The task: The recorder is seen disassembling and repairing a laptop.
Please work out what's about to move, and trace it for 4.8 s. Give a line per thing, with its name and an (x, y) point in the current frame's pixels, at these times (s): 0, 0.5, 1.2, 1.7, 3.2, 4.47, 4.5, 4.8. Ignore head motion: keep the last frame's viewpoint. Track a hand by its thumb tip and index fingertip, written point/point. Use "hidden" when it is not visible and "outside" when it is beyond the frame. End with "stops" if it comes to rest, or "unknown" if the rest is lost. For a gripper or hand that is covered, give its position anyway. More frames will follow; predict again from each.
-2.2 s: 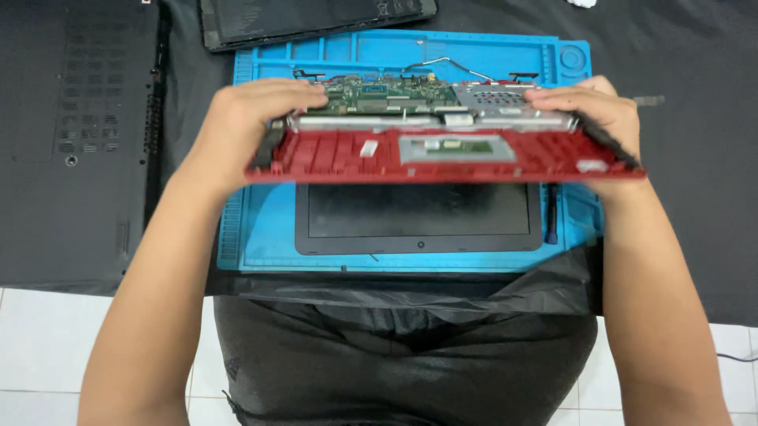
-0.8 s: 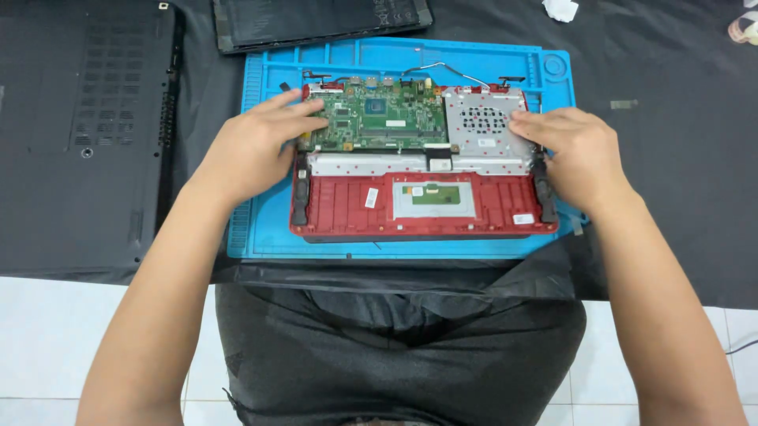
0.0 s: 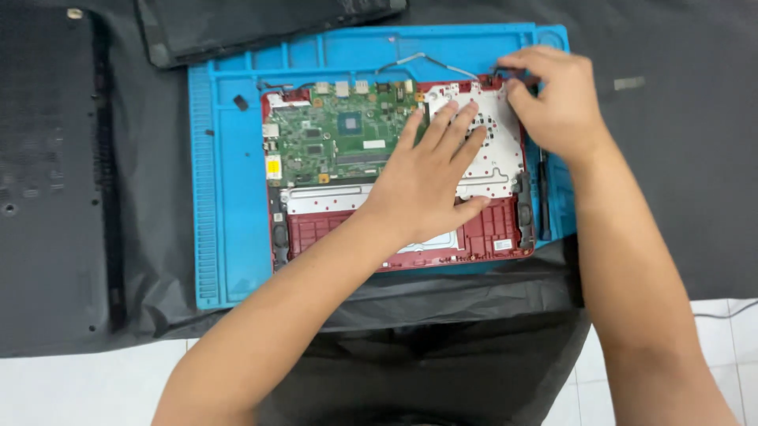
red laptop chassis with exposed motherboard: (397, 173) (395, 174) (388, 178) (387, 177) (406, 122) (423, 175) (425, 176) (432, 156)
left hand: (486, 203)/(479, 131) (486, 199)/(473, 127) (451, 284)/(465, 225) (303, 282)/(254, 226) (253, 133)/(209, 104) (297, 170)/(289, 147) (301, 172)/(286, 147) (301, 167)/(281, 141)
right hand: (513, 82)/(505, 67) (515, 104)/(498, 82) (502, 112)/(504, 75) (496, 163)/(517, 121) (572, 118)/(564, 99) (553, 144)/(536, 122) (554, 142)/(538, 118) (558, 129)/(547, 102)

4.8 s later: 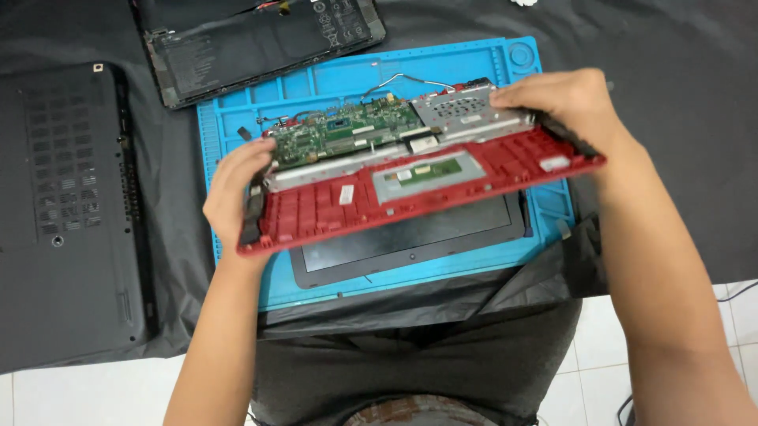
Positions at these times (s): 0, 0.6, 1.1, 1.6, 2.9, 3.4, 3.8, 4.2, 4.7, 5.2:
red laptop chassis with exposed motherboard: (405, 160) (402, 158) (404, 161) (410, 161) (391, 173) (381, 175) (384, 168) (388, 165) stops
left hand: (286, 180)/(266, 157) (321, 210)/(329, 202) (326, 228)/(331, 205) (327, 221)/(327, 199) (335, 258)/(335, 230) (335, 258)/(335, 235) (307, 211)/(295, 190) (263, 126)/(249, 92) (269, 124)/(260, 102) (260, 128)/(260, 107)
right hand: (516, 124)/(502, 101) (501, 123)/(492, 98) (522, 86)/(499, 59) (480, 93)/(483, 84) (464, 83)/(479, 98) (465, 90)/(477, 98) (467, 81)/(482, 88) (471, 77)/(484, 85) stops

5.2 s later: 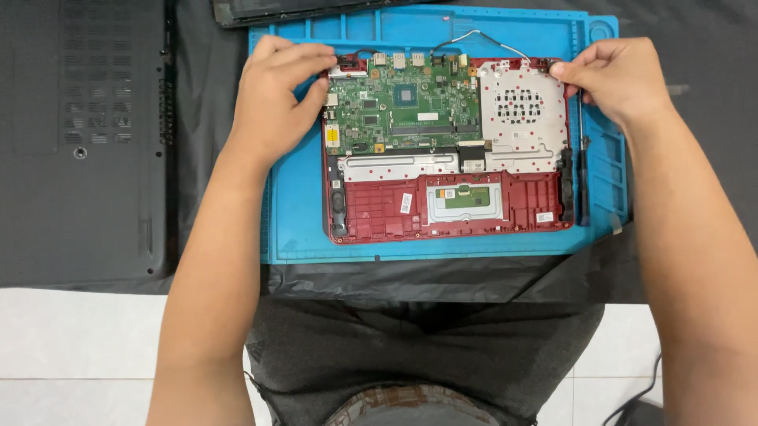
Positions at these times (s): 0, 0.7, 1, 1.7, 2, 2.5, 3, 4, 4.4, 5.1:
red laptop chassis with exposed motherboard: (448, 148) (451, 153) (452, 152) (460, 149) (449, 153) (479, 126) (459, 138) (473, 99) (489, 49) (457, 119)
left hand: (325, 84)/(331, 60) (325, 79)/(324, 61) (325, 74)/(324, 57) (315, 73)/(320, 54) (319, 74)/(322, 56) (309, 70)/(319, 45) (311, 68)/(318, 42) (291, 76)/(312, 27) (323, 65)/(313, 22) (320, 71)/(316, 27)
right hand: (556, 69)/(568, 77) (447, 263)/(447, 220) (469, 253)/(446, 230) (476, 224)/(460, 217) (452, 243)/(442, 230) (480, 179)/(475, 182) (452, 211)/(445, 208) (473, 154)/(478, 145) (537, 96)/(528, 87) (455, 169)/(447, 161)

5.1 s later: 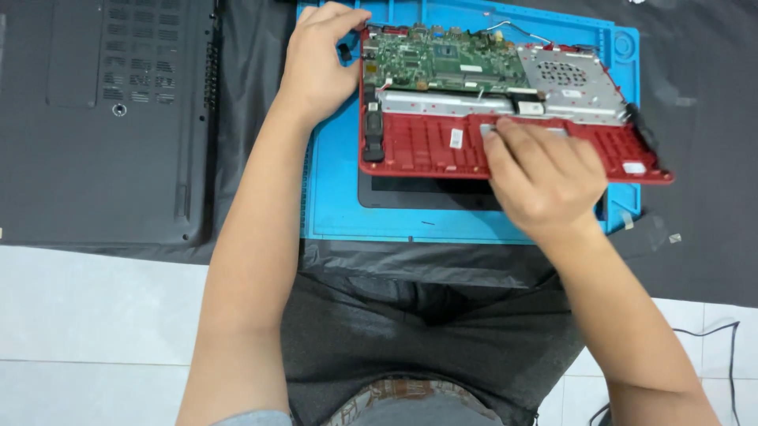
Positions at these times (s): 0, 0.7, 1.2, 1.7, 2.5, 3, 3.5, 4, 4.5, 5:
red laptop chassis with exposed motherboard: (497, 104) (498, 105) (503, 105) (500, 110) (492, 125) (482, 128) (478, 128) (464, 126) (483, 125) (483, 114)
left hand: (364, 55)/(367, 13) (366, 50)/(377, 18) (366, 52)/(372, 44) (373, 53)/(381, 40) (417, 68)/(383, 55) (411, 82)/(383, 61) (408, 82)/(382, 60) (469, 204)/(493, 153) (507, 206)/(527, 181) (535, 182)/(556, 157)
right hand: (499, 144)/(494, 136) (499, 149)/(492, 137) (499, 148)/(496, 132) (492, 164)/(488, 141) (477, 203)/(478, 159) (591, 78)/(610, 35) (565, 96)/(595, 51) (556, 99)/(581, 59) (580, 86)/(582, 63) (570, 82)/(578, 60)

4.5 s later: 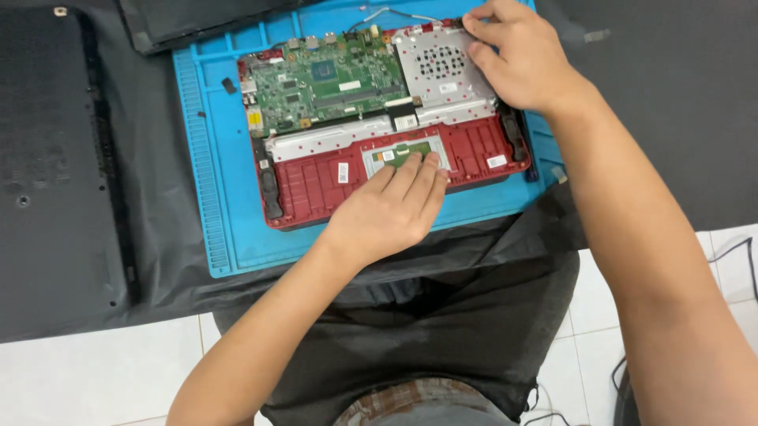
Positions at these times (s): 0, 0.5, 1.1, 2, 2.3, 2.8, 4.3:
red laptop chassis with exposed motherboard: (384, 121) (378, 109) (375, 117) (369, 111) (367, 108) (370, 114) (379, 126)
left hand: (420, 200)/(431, 170) (430, 174)/(441, 145) (428, 174)/(430, 157) (416, 191)/(426, 166) (415, 190)/(425, 166) (412, 205)/(421, 182) (278, 63)/(272, 35)
right hand: (477, 52)/(473, 28) (468, 49)/(473, 23) (457, 21)/(457, 18) (470, 6)/(466, 4) (464, 11)/(465, 3) (463, 17)/(472, 4) (467, 51)/(465, 39)

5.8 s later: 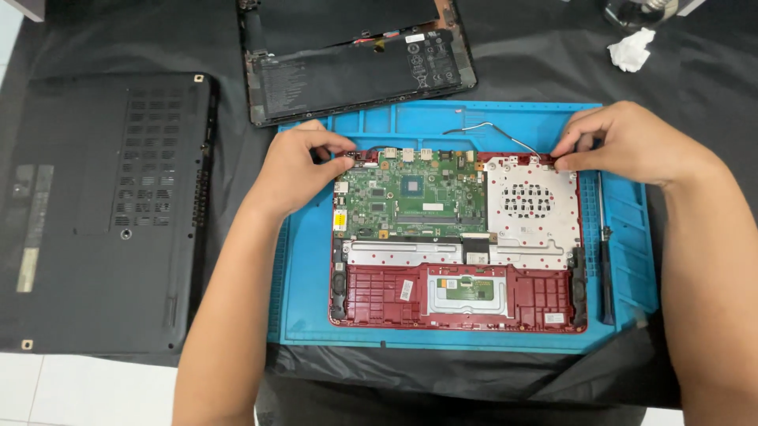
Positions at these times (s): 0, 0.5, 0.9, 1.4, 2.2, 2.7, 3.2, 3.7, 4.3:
left hand: (350, 165)/(352, 149) (343, 173)/(353, 150) (346, 179)/(352, 156) (345, 175)/(353, 160) (354, 175)/(354, 158) (353, 164)/(353, 158) (367, 166)/(374, 151) (385, 157)/(380, 155) (380, 161)/(396, 117)
right hand: (564, 169)/(555, 159) (534, 152)/(529, 129) (365, 169)/(375, 156) (368, 177)/(382, 159) (404, 180)/(412, 147) (580, 174)/(588, 165) (571, 170)/(584, 168) (567, 178)/(578, 155) (567, 174)/(575, 152)

